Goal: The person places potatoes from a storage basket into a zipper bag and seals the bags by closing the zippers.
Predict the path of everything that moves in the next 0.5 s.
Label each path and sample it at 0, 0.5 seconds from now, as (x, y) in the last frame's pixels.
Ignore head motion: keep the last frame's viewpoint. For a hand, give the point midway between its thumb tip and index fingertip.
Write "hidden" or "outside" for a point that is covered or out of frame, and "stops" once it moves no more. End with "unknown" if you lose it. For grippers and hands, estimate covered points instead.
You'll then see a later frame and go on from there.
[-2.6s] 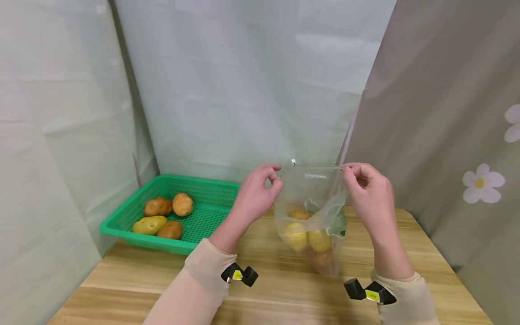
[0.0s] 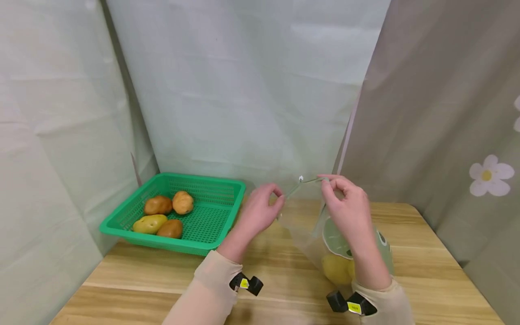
left hand: (274, 199) (238, 192)

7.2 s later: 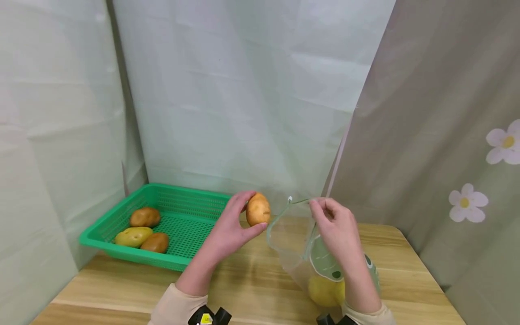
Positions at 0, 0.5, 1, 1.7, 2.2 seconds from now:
light orange potato: (258, 210) (277, 219) (293, 240) (303, 271) (303, 271)
left hand: (253, 210) (272, 220) (281, 227) (271, 219) (263, 212)

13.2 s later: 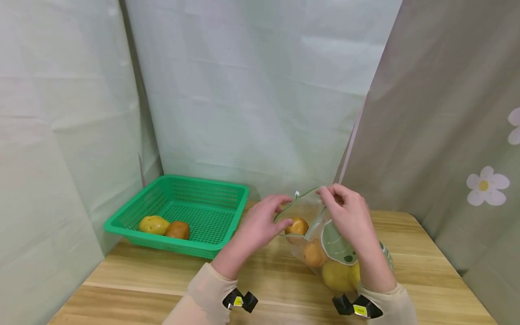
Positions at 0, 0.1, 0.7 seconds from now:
left hand: (283, 212) (282, 211) (270, 202)

